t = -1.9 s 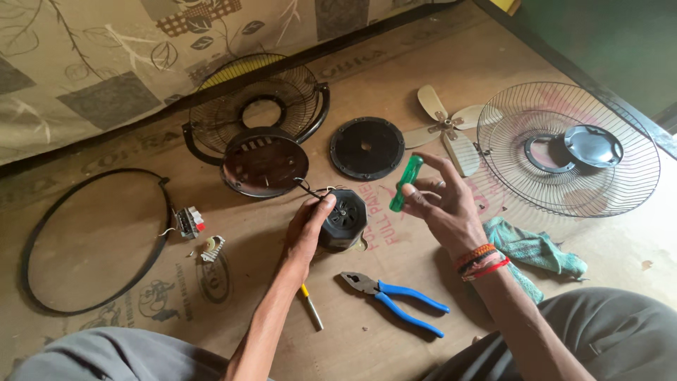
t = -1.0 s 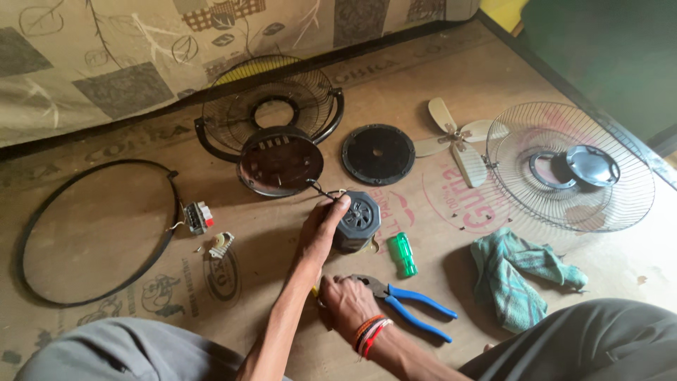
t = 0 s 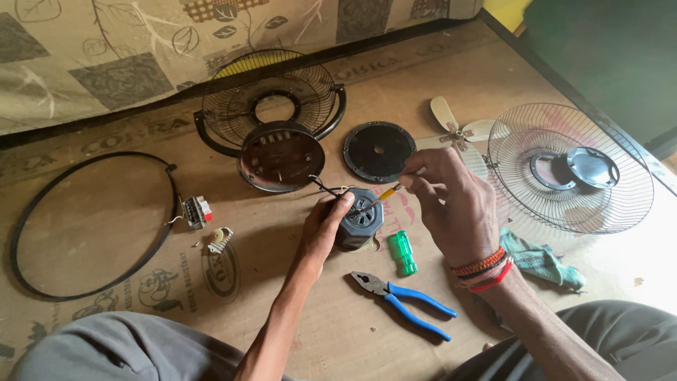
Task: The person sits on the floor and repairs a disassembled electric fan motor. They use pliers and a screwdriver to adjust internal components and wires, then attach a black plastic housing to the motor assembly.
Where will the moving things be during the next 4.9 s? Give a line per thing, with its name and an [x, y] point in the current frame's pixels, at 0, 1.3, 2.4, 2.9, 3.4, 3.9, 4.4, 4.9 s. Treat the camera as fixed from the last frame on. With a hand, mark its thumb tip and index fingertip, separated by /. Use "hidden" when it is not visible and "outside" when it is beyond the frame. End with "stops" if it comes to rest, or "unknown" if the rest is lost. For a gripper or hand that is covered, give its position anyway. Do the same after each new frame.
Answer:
screwdriver shaft with yellow sleeve: [394, 189] [397, 185] [400, 191] [395, 183] [391, 189] [393, 188] [387, 182] [381, 184]
right hand: [408, 177]/[416, 162] [379, 195]/[392, 187] [384, 199]/[396, 191] [383, 194]/[392, 182] [372, 199]/[388, 193] [378, 201]/[385, 193] [373, 201]/[377, 188] [370, 201]/[380, 187]

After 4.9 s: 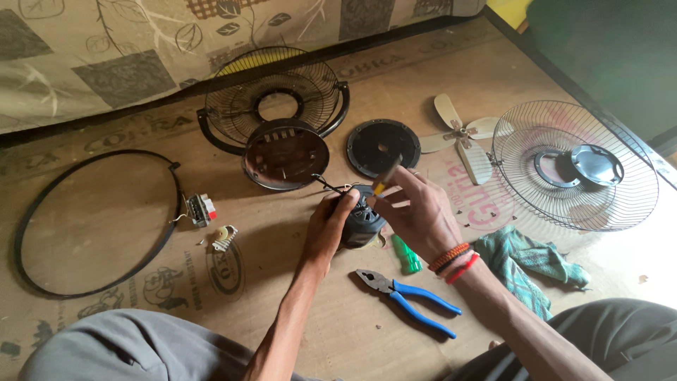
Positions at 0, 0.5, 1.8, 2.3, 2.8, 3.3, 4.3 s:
screwdriver shaft with yellow sleeve: [383, 183] [404, 196] [384, 210] [383, 202] [388, 217] [397, 232] [401, 227]
right hand: [371, 200]/[381, 186] [384, 194]/[383, 186] [372, 214]/[376, 197] [373, 214]/[374, 201] [376, 221]/[376, 206] [379, 221]/[383, 212] [377, 221]/[383, 211]

